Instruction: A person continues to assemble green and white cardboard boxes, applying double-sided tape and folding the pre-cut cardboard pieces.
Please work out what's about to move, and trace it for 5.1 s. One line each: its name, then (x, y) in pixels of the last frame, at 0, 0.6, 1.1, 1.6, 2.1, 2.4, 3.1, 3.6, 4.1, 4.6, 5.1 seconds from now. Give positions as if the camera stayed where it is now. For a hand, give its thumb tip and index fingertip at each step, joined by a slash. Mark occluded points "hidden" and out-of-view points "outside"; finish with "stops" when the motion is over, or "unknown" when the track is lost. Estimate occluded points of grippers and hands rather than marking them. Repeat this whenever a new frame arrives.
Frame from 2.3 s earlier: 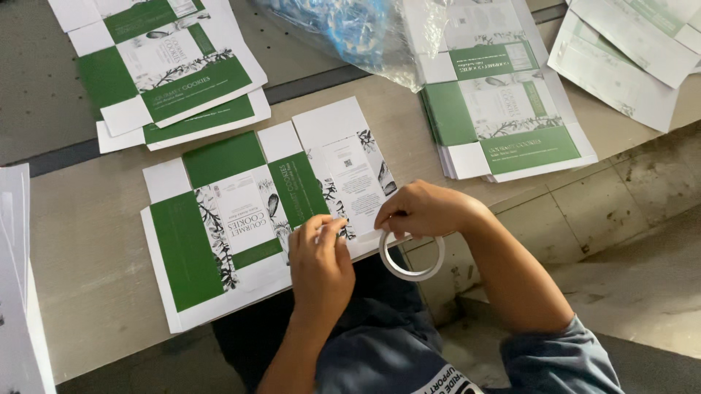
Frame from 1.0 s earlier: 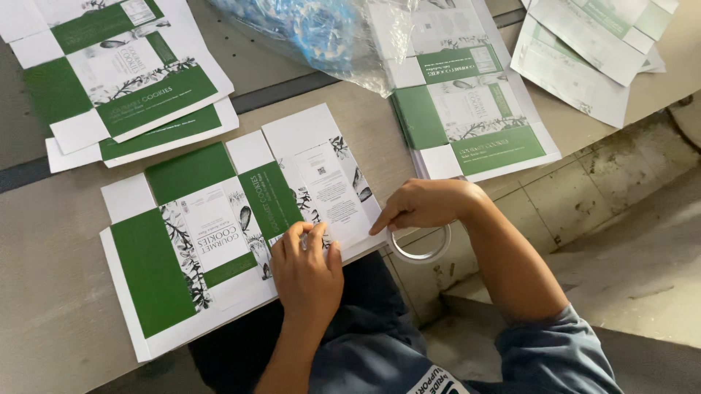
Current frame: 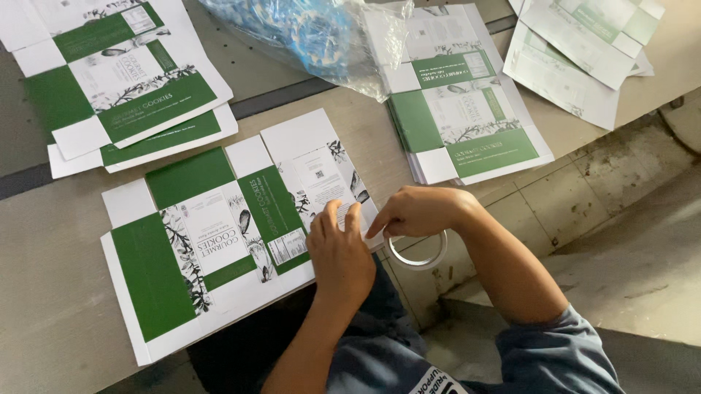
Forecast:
roll of double-sided tape: (416, 240) (447, 266) (347, 171) (332, 152) (331, 151) (343, 144) (357, 142) (354, 144) (361, 142) (372, 176) (216, 255)
left hand: (356, 235)/(354, 209) (372, 230)/(352, 205) (283, 170)/(277, 158) (270, 153)/(267, 147) (273, 147)/(267, 144) (280, 149)/(267, 146) (280, 150)/(267, 145) (298, 145)/(289, 134) (321, 135)/(298, 129) (298, 140)/(295, 129) (136, 356)/(136, 349)
right hand: (386, 232)/(371, 238) (410, 239)/(400, 242) (324, 151)/(321, 153) (305, 140)/(301, 141) (302, 141)/(298, 143) (307, 133)/(315, 137) (320, 141)/(331, 137) (315, 144)/(329, 138) (342, 124)/(342, 124) (347, 153)/(345, 156) (176, 274)/(191, 272)

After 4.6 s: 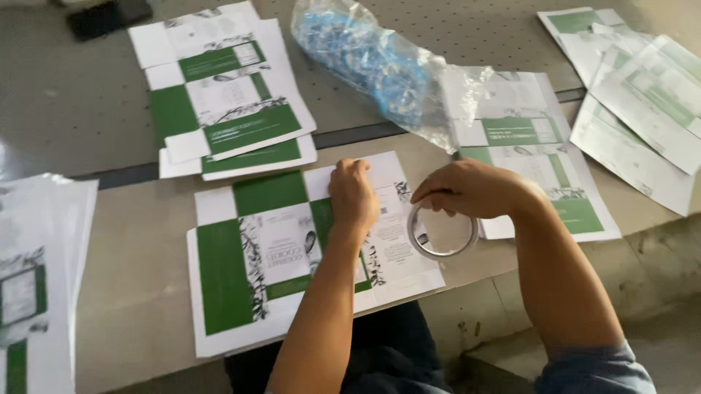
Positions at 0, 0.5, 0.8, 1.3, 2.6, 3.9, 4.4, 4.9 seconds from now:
roll of double-sided tape: (442, 228) (287, 278) (224, 309) (220, 309) (211, 238) (208, 229) (200, 230) (160, 288)
left hand: (366, 179)/(365, 168) (202, 361)/(202, 354) (186, 366)/(180, 365) (184, 365)/(187, 360) (193, 368)/(193, 347) (191, 277)/(186, 262) (194, 280)/(185, 260) (215, 284)/(201, 268)
right hand: (423, 203)/(418, 204) (250, 289)/(260, 288) (189, 327)/(198, 327) (186, 320)/(196, 325) (184, 258)/(187, 243) (175, 239)/(172, 229) (166, 239)/(166, 242) (138, 278)/(127, 278)

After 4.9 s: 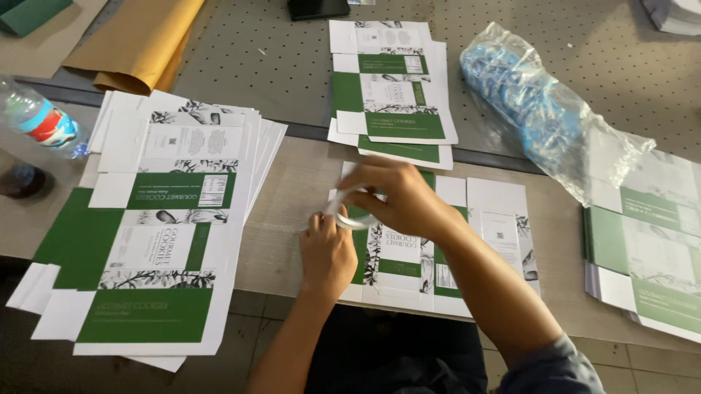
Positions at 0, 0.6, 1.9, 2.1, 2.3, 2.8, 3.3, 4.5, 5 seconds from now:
roll of double-sided tape: (357, 210) (443, 282) (442, 297) (443, 300) (442, 300) (440, 306) (466, 308) (466, 303) (465, 293)
flat green and white cookie box blank: (432, 241) (427, 242) (423, 240) (424, 243) (428, 243) (428, 246) (435, 240) (395, 115) (369, 91)
left hand: (346, 234)/(339, 217) (377, 245)/(349, 208) (328, 253)/(317, 240) (325, 253)/(319, 239) (335, 264)/(326, 238) (332, 258)/(324, 238) (334, 273)/(331, 245) (390, 173)/(389, 159) (421, 226)/(413, 196)
right hand: (346, 196)/(339, 193) (456, 264)/(451, 254) (451, 275)/(445, 264) (451, 278)/(446, 267) (453, 280)/(448, 268) (448, 284)/(442, 275) (486, 298)/(478, 286) (483, 286)/(471, 274) (482, 273)/(470, 262)

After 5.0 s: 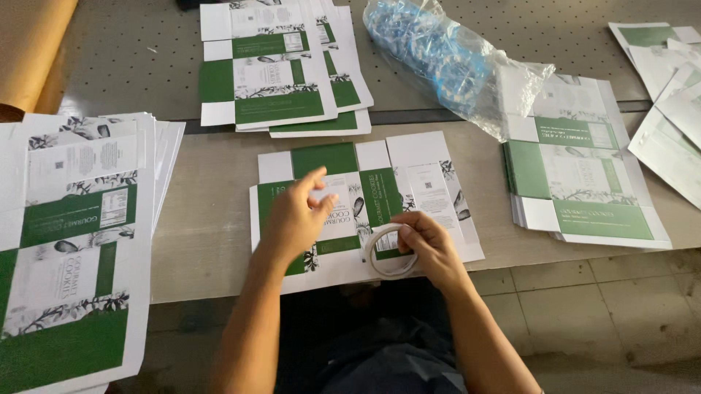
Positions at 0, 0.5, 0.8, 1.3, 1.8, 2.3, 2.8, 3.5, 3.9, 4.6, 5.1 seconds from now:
roll of double-sided tape: (392, 252) (364, 287) (360, 285) (358, 290) (360, 301) (359, 300) (391, 294) (392, 295) (403, 294) (466, 291) (412, 292)
flat green and white cookie box blank: (365, 213) (365, 213) (365, 213) (365, 213) (365, 213) (365, 213) (365, 213) (365, 213) (365, 213) (304, 213) (302, 222)
left hand: (334, 196)/(323, 168) (305, 274)/(307, 257) (306, 271)/(310, 258) (316, 276)/(316, 281) (308, 271)/(307, 262) (317, 269)/(308, 263) (318, 271)/(308, 263) (338, 272)/(331, 252) (357, 270)/(337, 248) (303, 260)/(279, 241) (347, 270)/(349, 251)
right hand: (404, 229)/(392, 221) (363, 267)/(352, 265) (350, 263)/(340, 263) (352, 277)/(342, 275) (343, 266)/(339, 273) (338, 266)/(336, 270) (370, 271)/(353, 271) (367, 272)/(354, 272) (390, 265)/(385, 265) (461, 265)/(448, 265) (394, 259)/(385, 261)

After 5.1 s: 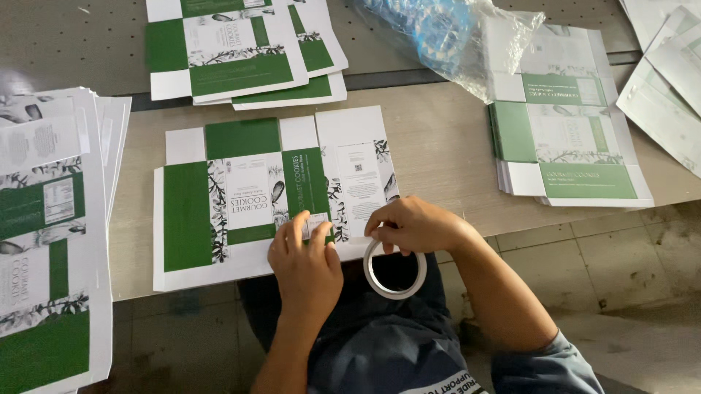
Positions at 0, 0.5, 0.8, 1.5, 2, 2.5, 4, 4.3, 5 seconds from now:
roll of double-sided tape: (395, 268) (396, 268) (396, 267) (429, 263) (427, 264) (436, 260) (377, 169) (376, 169) (413, 166)
left hand: (328, 249)/(328, 229) (337, 244)/(327, 229) (349, 243)/(326, 230) (349, 243)/(326, 231) (374, 237)/(372, 213) (390, 239)/(370, 208) (334, 150)/(334, 150) stops
right hand: (376, 235)/(366, 237) (375, 235)/(368, 238) (373, 234)/(367, 238) (405, 244)/(386, 243) (405, 245)/(388, 244) (421, 233)/(413, 234) (363, 144)/(356, 144) (362, 144)/(356, 146) (381, 147)/(391, 151)

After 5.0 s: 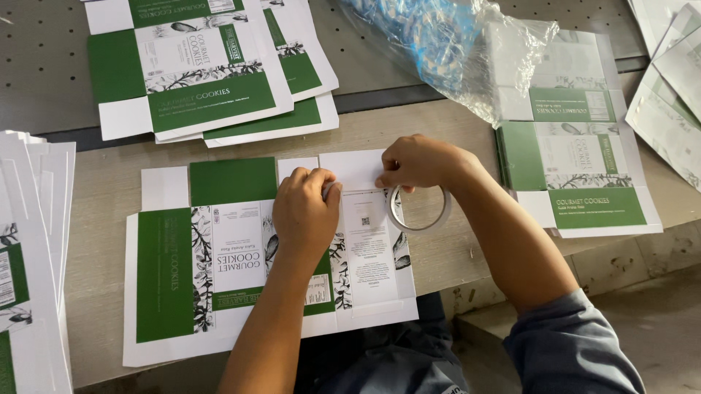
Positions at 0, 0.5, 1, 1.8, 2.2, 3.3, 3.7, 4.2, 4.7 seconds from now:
roll of double-sided tape: (419, 204) (419, 206) (419, 204) (463, 288) (444, 344) (421, 367) (416, 355) (356, 336) (354, 331)
flat green and white cookie box blank: (272, 254) (272, 254) (272, 254) (272, 254) (272, 254) (277, 159) (296, 188) stops
left hand: (335, 187)/(330, 184) (336, 187)/(331, 183) (375, 185)/(365, 173) (383, 183)/(366, 173) (328, 199)/(334, 179) (284, 316)/(268, 297) (344, 344)/(348, 331) (285, 327)/(292, 308) (294, 310)/(291, 304)
right hand: (383, 182)/(393, 185) (384, 180)/(393, 184) (387, 178)/(394, 183) (432, 262)/(422, 261) (424, 311)/(409, 301) (443, 339)/(423, 333) (408, 329)/(394, 322) (334, 303)/(323, 307) (328, 294)/(319, 294)

